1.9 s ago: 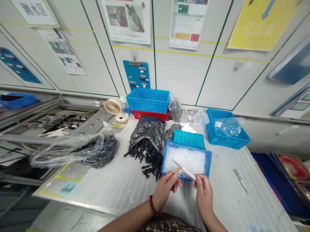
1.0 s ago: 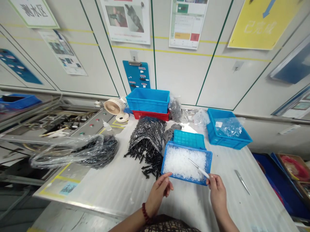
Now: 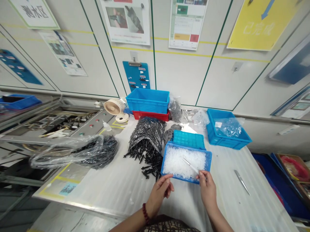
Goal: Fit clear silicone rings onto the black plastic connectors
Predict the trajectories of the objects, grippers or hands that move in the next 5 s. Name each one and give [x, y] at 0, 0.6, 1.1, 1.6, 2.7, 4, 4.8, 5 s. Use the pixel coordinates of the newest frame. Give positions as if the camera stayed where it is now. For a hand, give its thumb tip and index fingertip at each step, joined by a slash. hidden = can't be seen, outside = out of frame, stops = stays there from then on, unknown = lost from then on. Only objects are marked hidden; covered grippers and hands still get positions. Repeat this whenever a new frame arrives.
white pen-shaped ring applicator tool: [192, 168] [187, 184] [184, 189] [204, 194] [205, 185] [201, 187] [201, 185] [200, 184]
left hand: [170, 178]/[173, 177] [175, 174]/[177, 176] [180, 187]/[182, 185] [171, 184]/[174, 184] [173, 185]/[174, 186] [181, 188]/[181, 179] [176, 183]/[177, 180] [177, 183]/[177, 180]
right hand: [201, 171]/[199, 174] [197, 186]/[195, 193] [199, 191]/[196, 198] [215, 202]/[213, 209] [212, 193]/[209, 195] [213, 194]/[208, 199] [212, 191]/[208, 199] [211, 190]/[206, 197]

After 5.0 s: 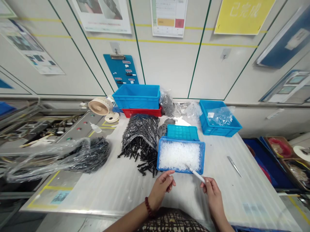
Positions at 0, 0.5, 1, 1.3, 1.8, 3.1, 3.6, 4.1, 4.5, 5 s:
white pen-shaped ring applicator tool: [196, 173] [195, 172] [186, 180] [183, 181] [195, 172] [196, 170] [187, 181] [198, 174] [199, 172] [196, 170]
left hand: [173, 176]/[174, 173] [174, 175]/[176, 172] [178, 172]/[181, 174] [176, 175]/[179, 175] [171, 177]/[174, 178] [174, 176]/[176, 176] [177, 173]/[180, 174] [173, 177]/[175, 177] [168, 178]/[171, 181] [168, 180]/[170, 182]
right hand: [206, 178]/[203, 184] [205, 176]/[201, 181] [197, 183]/[193, 187] [195, 183]/[190, 187] [206, 176]/[203, 181] [206, 173]/[202, 177] [198, 181]/[194, 185] [209, 179]/[204, 182] [210, 177]/[207, 182] [207, 172]/[204, 179]

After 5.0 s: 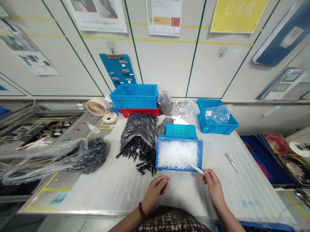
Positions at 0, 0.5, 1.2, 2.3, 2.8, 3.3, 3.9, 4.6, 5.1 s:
white pen-shaped ring applicator tool: [195, 168] [192, 166] [189, 167] [198, 164] [197, 169] [195, 174] [181, 178] [176, 182] [187, 186]
left hand: [167, 178]/[169, 180] [166, 178]/[169, 181] [176, 156]/[178, 155] [176, 154]/[175, 156] unknown
right hand: [205, 170]/[202, 176] [201, 167]/[199, 174] [198, 169]/[195, 172] [210, 169]/[204, 175] unknown

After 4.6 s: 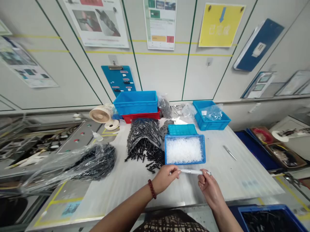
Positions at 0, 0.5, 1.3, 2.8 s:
white pen-shaped ring applicator tool: [193, 171] [202, 174] [209, 178] [185, 172]
left hand: [179, 171]/[179, 177] [180, 166]/[181, 170] [178, 148]/[180, 145] [176, 183]/[179, 180]
right hand: [203, 170]/[201, 171] [212, 173]/[210, 175] [216, 177]/[216, 179] [189, 163]/[187, 166]

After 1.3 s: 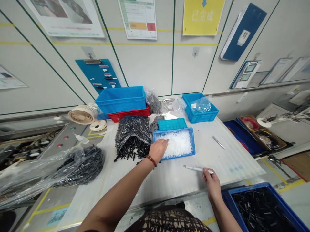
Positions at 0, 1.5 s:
white pen-shaped ring applicator tool: [198, 169] [173, 166]
left hand: [166, 143]/[168, 140] [165, 177]/[168, 175]
right hand: [203, 167]/[204, 169] [176, 157]/[175, 160]

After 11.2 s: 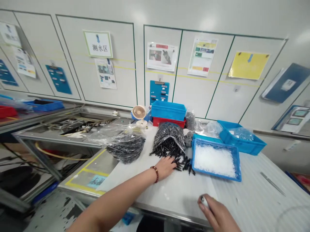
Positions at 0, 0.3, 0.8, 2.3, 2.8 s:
white pen-shaped ring applicator tool: hidden [184, 165] [176, 165] [177, 176] [176, 176]
black plastic connector: hidden hidden [165, 157] [173, 171] [169, 174]
left hand: [174, 169]/[175, 169] [168, 164]/[169, 165] [166, 159]/[169, 157] [170, 176]/[171, 174] [171, 177]/[172, 174]

